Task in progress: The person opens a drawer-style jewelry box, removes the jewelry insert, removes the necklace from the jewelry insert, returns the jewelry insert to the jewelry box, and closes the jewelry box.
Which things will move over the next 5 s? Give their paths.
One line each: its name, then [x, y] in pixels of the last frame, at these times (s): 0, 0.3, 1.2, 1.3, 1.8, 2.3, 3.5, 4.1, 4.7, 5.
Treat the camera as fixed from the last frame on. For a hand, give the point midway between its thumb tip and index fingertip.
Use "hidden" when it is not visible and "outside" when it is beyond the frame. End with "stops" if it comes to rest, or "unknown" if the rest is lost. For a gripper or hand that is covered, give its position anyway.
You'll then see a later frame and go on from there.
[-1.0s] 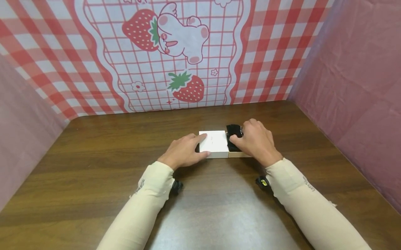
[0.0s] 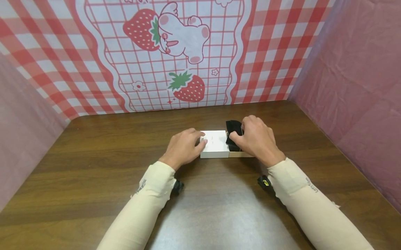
black foam jewelry insert: [234, 130] [234, 129] [229, 130] [229, 130] [227, 130] [224, 128] [223, 126] [222, 126] stops
silver necklace: hidden hidden hidden hidden [234, 131] [231, 131] [224, 130] [224, 128] [222, 124] [222, 124]
left hand: [209, 138] [214, 137] [223, 134] [223, 135] [224, 136] [222, 135] [217, 130] [216, 130] [212, 127] [212, 128]
right hand: [241, 132] [240, 132] [237, 133] [237, 133] [235, 133] [233, 130] [237, 120] [238, 116] [239, 115] [237, 120]

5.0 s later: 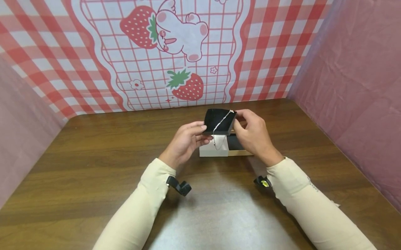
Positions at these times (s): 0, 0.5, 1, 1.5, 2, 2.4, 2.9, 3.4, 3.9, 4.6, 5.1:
silver necklace: [221, 122] [221, 123] [220, 124] [219, 122] [220, 122] [221, 121] [223, 121] [225, 126] [226, 126] [229, 125] [230, 125]
right hand: [236, 118] [238, 117] [239, 115] [240, 114] [240, 114] [240, 113] [239, 114] [239, 114] [238, 113] [239, 112] [241, 111]

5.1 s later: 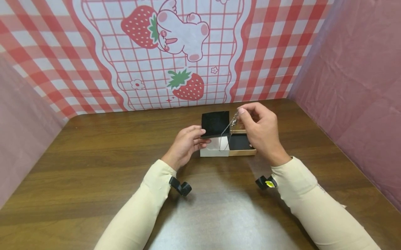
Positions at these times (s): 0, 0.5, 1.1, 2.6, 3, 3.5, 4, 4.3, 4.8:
silver necklace: [231, 125] [238, 126] [245, 126] [246, 125] [250, 123] [252, 123] [257, 122] [263, 123] [266, 124]
right hand: [243, 111] [249, 109] [254, 108] [258, 107] [263, 106] [265, 108] [273, 106] [278, 104] [281, 106]

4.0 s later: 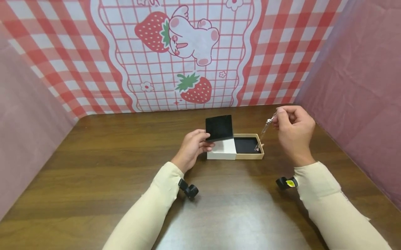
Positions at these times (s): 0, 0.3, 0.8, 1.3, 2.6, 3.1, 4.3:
silver necklace: [266, 126] [272, 127] [275, 128] [277, 131] [282, 138] [283, 141] [280, 142]
right hand: [282, 111] [287, 109] [290, 111] [292, 114] [296, 123] [291, 128] [289, 131]

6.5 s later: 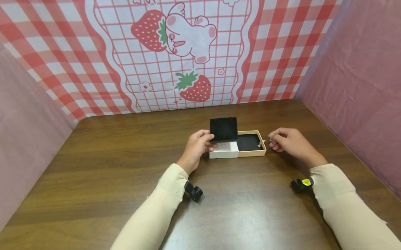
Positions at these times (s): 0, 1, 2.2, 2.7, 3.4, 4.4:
black foam jewelry insert: [224, 129] [224, 129] [231, 129] [232, 128] [236, 130] [245, 135]
left hand: [218, 135] [217, 135] [225, 134] [227, 132] [232, 134] [241, 137]
right hand: [273, 136] [263, 143] stops

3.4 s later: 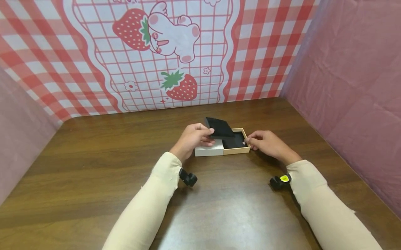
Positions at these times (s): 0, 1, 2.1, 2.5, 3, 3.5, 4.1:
black foam jewelry insert: [220, 128] [229, 133] [233, 135] stops
left hand: [216, 132] [226, 135] [230, 136] stops

